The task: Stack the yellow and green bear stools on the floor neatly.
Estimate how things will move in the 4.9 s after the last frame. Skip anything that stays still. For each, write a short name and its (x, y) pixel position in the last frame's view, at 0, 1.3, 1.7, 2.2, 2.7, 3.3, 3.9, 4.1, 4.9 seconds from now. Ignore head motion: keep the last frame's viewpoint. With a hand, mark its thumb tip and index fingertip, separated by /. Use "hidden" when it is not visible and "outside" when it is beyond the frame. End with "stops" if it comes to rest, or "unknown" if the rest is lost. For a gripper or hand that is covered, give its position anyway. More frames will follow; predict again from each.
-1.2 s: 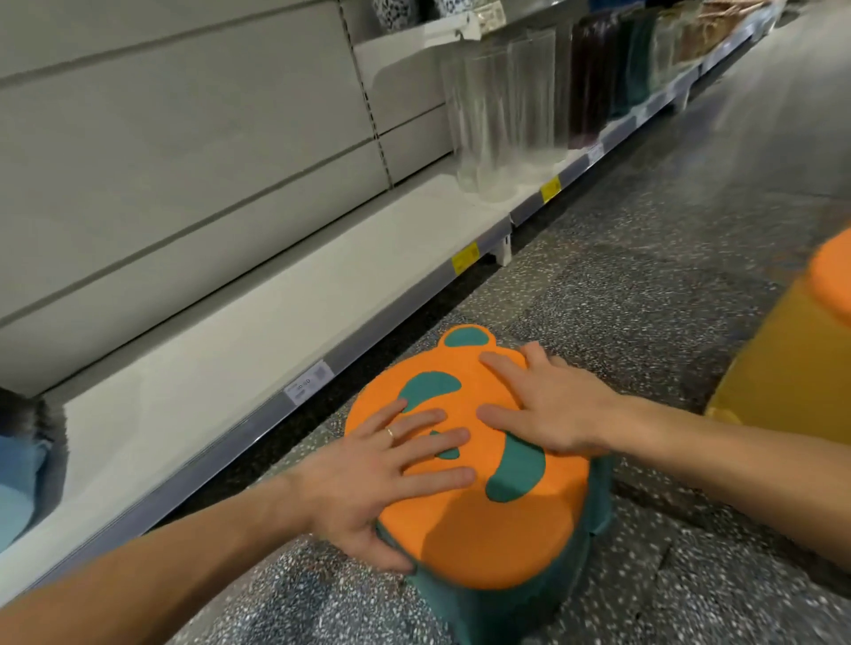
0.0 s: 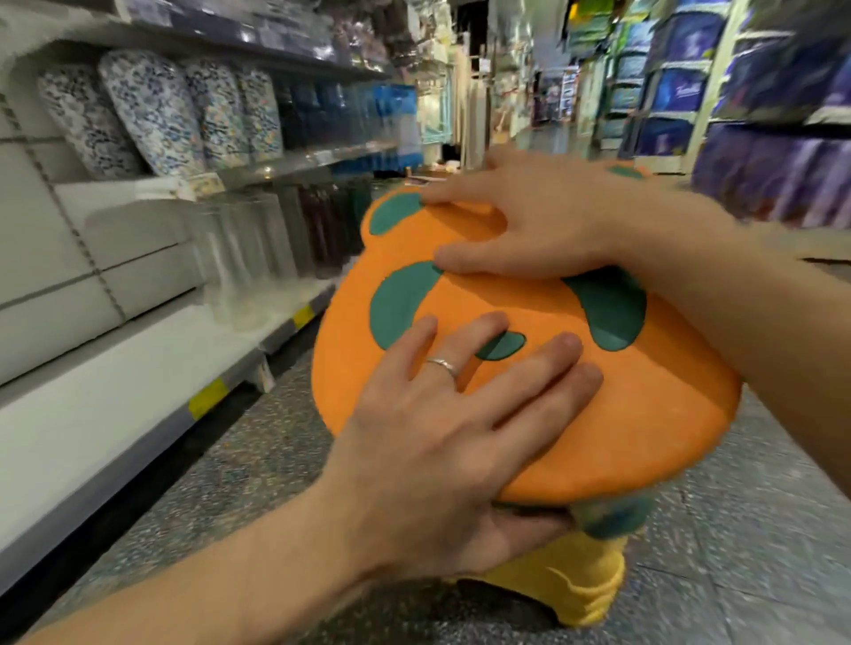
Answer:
green bear stool with orange seat: (525, 352) (541, 420) (544, 446) (541, 447) (576, 520) (646, 627) (611, 603) (571, 609) (530, 590)
stack of yellow bear stools: (552, 565) (552, 565) (552, 565) (552, 565) (529, 505) (505, 444) (502, 436) (510, 426) (508, 433)
left hand: (569, 512)/(569, 366) (598, 460)/(591, 381) (539, 375)/(540, 381) (535, 323)/(516, 316) (567, 382)/(517, 365) outside/(629, 502) outside/(640, 489) outside/(609, 535) (504, 487)/(482, 406)
right hand: (432, 253)/(415, 188) (503, 346)/(501, 311) (514, 362)/(499, 323) (524, 335)/(532, 315) (541, 422)/(572, 362) (539, 480)/(511, 465) (490, 442)/(527, 448) (490, 434)/(534, 417) (532, 433)/(537, 386)

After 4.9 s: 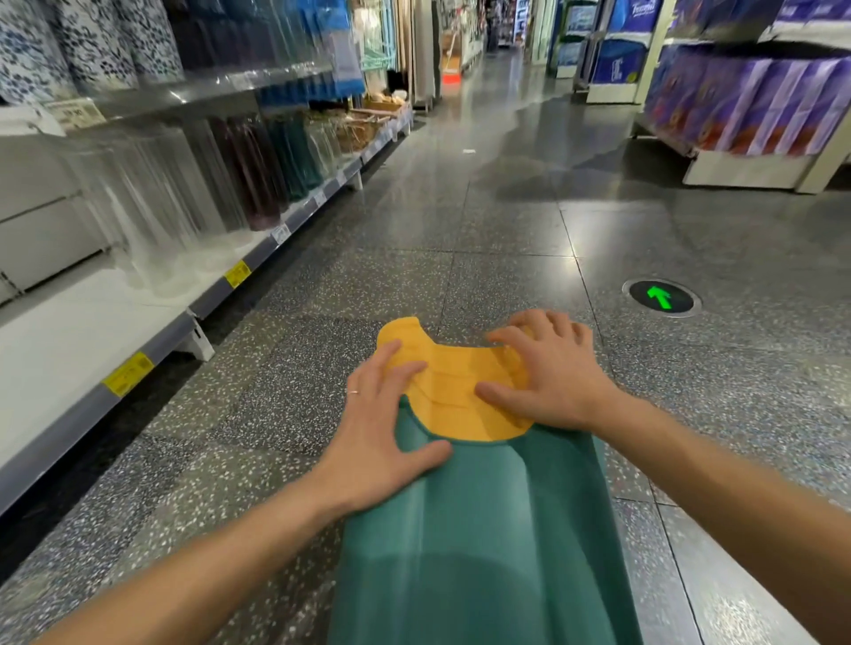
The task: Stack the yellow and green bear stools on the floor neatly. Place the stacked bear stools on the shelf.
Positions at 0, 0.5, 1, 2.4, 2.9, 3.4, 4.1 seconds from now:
green bear stool with orange seat: (481, 545) (489, 479) (471, 485) hidden outside outside outside
stack of yellow bear stools: (459, 386) (488, 380) (466, 374) hidden hidden outside hidden
left hand: (451, 447)/(426, 363) (399, 400)/(385, 373) (399, 403)/(380, 357) unknown
right hand: (480, 387)/(486, 336) (569, 398)/(574, 349) (550, 388)/(555, 332) unknown

